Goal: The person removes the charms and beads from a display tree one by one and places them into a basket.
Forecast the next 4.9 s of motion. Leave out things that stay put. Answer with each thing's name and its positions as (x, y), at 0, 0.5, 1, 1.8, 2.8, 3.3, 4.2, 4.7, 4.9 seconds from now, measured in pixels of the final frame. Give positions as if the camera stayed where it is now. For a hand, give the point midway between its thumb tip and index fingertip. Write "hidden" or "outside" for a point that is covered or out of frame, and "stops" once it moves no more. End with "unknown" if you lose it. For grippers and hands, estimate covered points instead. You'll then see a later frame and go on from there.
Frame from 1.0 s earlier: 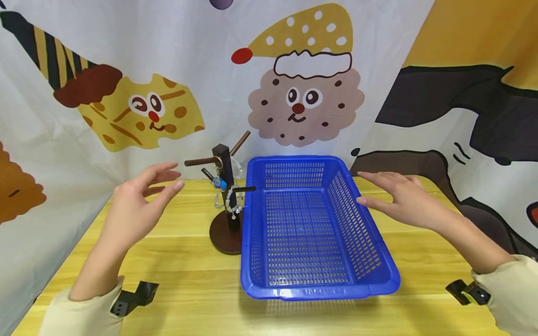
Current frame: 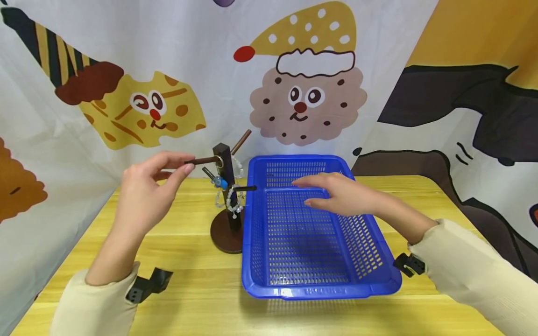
clear bead bracelet: (233, 200) (233, 200) (233, 200) (234, 200) (250, 196) (264, 199) (277, 201) (280, 209) (279, 212)
right hand: (300, 195) (275, 196) (259, 193) (242, 194) (260, 190) (270, 189) (283, 196) (284, 205) (284, 207)

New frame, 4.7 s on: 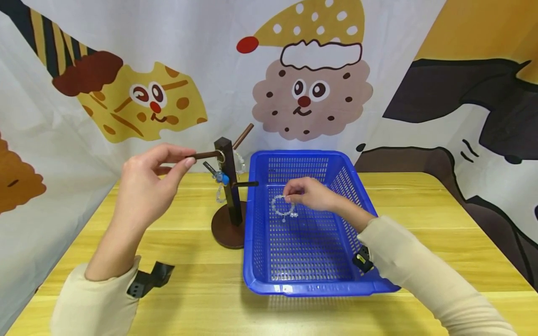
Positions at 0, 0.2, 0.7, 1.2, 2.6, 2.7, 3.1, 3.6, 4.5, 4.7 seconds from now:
left hand: (194, 156) (195, 157) (195, 156) (195, 157) (192, 154) (190, 154) (186, 147) (184, 141) stops
right hand: (286, 201) (286, 203) (286, 192) (276, 185) (257, 191) (256, 193) (250, 198) (253, 191) (271, 141) (271, 142)

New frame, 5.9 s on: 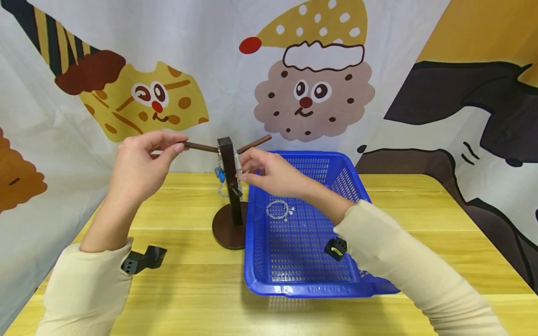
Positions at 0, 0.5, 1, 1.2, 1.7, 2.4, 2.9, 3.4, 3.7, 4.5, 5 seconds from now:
clear bead bracelet: (239, 166) (241, 165) (244, 166) (246, 165) (253, 160) (264, 153) (270, 151) (275, 148) (281, 151) (289, 168) (288, 188)
right hand: (240, 173) (244, 174) (249, 170) (251, 168) (259, 163) (271, 159) (279, 157) (283, 154) (287, 153) (296, 163) (294, 183)

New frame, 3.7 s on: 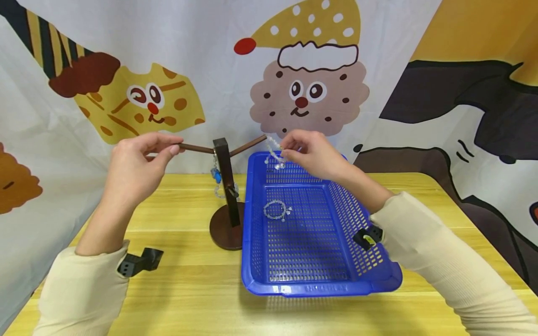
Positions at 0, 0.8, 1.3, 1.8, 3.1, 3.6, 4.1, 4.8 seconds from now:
clear bead bracelet: (276, 151) (284, 168) (284, 189) (280, 207) (275, 230) stops
left hand: (180, 143) (180, 143) (180, 144) (180, 143) (181, 143) (181, 143) (181, 142) (185, 161)
right hand: (283, 153) (292, 163) (290, 183) (287, 202) (288, 173) (277, 148) (267, 142) (269, 143)

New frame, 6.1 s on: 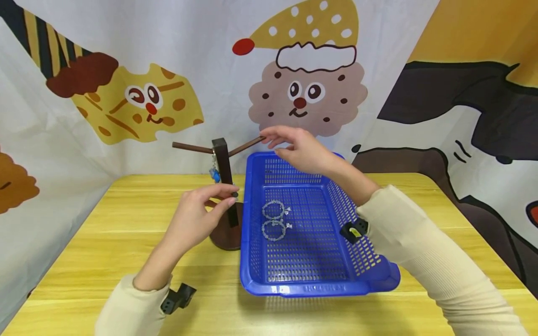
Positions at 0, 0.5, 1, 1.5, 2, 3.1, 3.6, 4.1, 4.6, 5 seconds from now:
left hand: (237, 195) (237, 196) (217, 195) (204, 187) (198, 181) (195, 173) stops
right hand: (269, 142) (274, 143) (274, 154) (268, 166) (257, 176) (229, 193) (223, 194) (242, 187) (254, 197) (251, 210)

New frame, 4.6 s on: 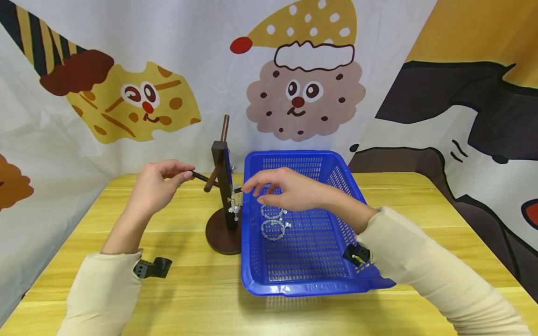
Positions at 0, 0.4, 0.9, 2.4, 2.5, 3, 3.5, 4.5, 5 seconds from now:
clear bead bracelet: (235, 203) (235, 203) (235, 203) (234, 204) (235, 204) (237, 205) (242, 201) (270, 185) (284, 180)
right hand: (252, 197) (249, 209) (242, 217) (237, 217) (237, 217) (240, 216) (247, 209) (272, 188) (286, 179)

